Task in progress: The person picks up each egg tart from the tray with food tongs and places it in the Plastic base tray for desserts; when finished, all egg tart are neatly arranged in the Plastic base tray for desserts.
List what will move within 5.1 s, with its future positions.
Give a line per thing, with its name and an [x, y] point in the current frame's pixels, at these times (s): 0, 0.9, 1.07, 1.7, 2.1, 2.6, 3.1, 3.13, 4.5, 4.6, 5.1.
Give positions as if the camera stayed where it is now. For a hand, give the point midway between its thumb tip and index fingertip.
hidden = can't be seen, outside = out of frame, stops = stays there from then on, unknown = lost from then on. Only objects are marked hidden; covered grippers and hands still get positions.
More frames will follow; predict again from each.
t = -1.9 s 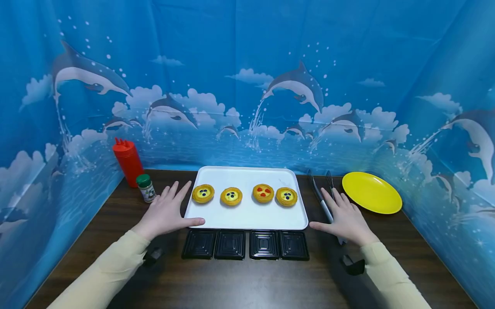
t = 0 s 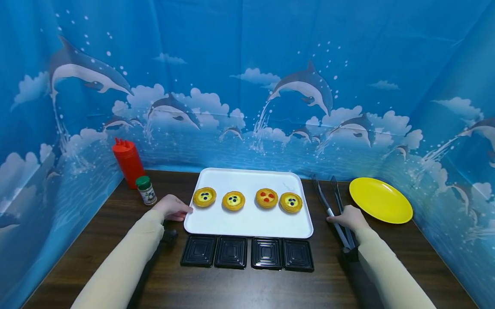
metal food tongs: [335, 211] [336, 197] [337, 197] [340, 208] [333, 220] [324, 223] [318, 219] [318, 219] [329, 229] [333, 231] [340, 249]
egg tart with blueberries: [291, 203] [291, 203] [291, 203] [291, 203] [291, 203] [291, 203] [291, 203] [291, 203] [295, 205] [297, 208] [300, 223]
right hand: [332, 219] [338, 211] [340, 209] [346, 223] [341, 233] [332, 235] [326, 231] [326, 230] [340, 241] [343, 244] [352, 262]

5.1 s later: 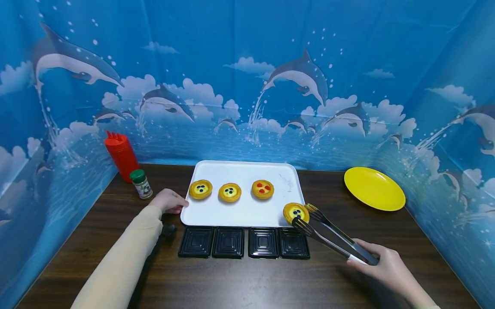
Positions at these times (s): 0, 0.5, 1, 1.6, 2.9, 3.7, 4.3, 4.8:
metal food tongs: [335, 238] [339, 257] [337, 259] [336, 260] [326, 235] [305, 211] [295, 204] [290, 201]
egg tart with blueberries: [296, 214] [297, 231] [295, 235] stops
right hand: [346, 250] [352, 271] [350, 274] [349, 275] [337, 247] [314, 222] [304, 213] [299, 210]

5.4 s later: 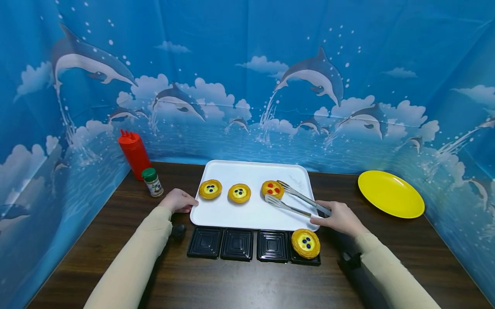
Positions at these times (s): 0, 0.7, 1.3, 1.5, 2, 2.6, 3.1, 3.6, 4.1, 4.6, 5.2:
metal food tongs: [298, 202] [303, 207] [311, 222] [312, 227] [318, 239] [315, 251] [310, 251] stops
egg tart with red berries: [272, 191] [275, 194] [279, 206] [279, 210] [282, 221] [277, 234] [272, 237] [270, 240] stops
right hand: [307, 211] [313, 218] [322, 232] [324, 237] [329, 249] [327, 259] [322, 261] stops

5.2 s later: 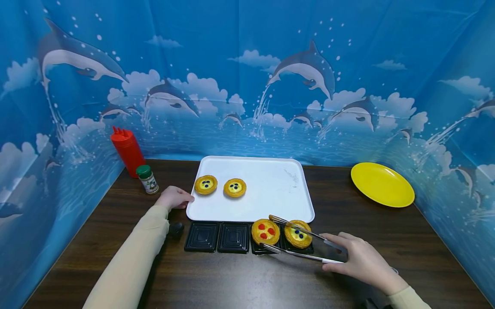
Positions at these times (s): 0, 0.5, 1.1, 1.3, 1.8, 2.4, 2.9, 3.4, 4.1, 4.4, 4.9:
metal food tongs: [303, 243] [307, 243] [306, 228] [304, 219] [295, 198] [276, 189] [270, 192] [262, 190] [263, 189] [265, 195] [269, 206]
egg tart with blueberries: [234, 187] [234, 187] [234, 187] [234, 187] [234, 187] [234, 187] [234, 187] [234, 187] [235, 185] [233, 189] [235, 200]
right hand: [315, 251] [319, 251] [317, 238] [316, 228] [306, 208] [285, 197] [279, 197] [271, 195] [274, 196] [275, 201] [280, 213]

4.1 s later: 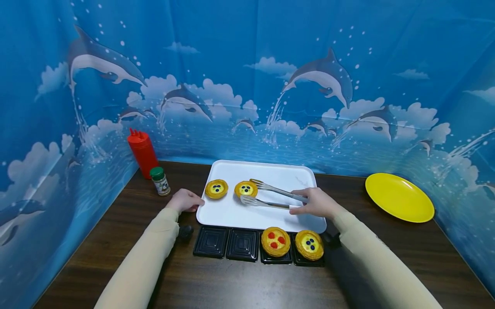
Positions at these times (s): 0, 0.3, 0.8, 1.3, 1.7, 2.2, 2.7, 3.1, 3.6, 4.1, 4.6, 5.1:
metal food tongs: [275, 196] [277, 202] [280, 213] [282, 231] [281, 239] [280, 242] [281, 243] [281, 243] [282, 244] [282, 242] [281, 235] [273, 215]
egg tart with blueberries: [246, 191] [244, 194] [246, 205] [247, 222] [243, 232] [244, 235] [244, 238] stops
right hand: [285, 203] [286, 208] [291, 222] [295, 238] [294, 246] [294, 248] [294, 249] [295, 249] [295, 250] [296, 249] [295, 242] [286, 222]

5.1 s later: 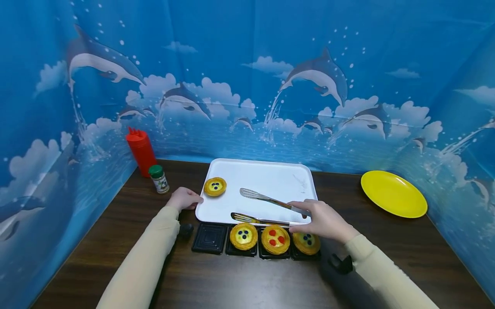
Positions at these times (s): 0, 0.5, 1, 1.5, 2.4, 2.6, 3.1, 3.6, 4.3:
metal food tongs: [271, 211] [263, 193] [256, 184] [246, 189] [240, 190] [241, 190] [243, 192] [243, 205] [243, 227]
egg tart with blueberries: [215, 186] [215, 186] [215, 186] [215, 186] [215, 186] [215, 186] [216, 187] [213, 200] [210, 223]
right hand: [283, 218] [272, 199] [264, 190] [256, 193] [249, 194] [250, 194] [255, 198] [257, 211] [258, 230]

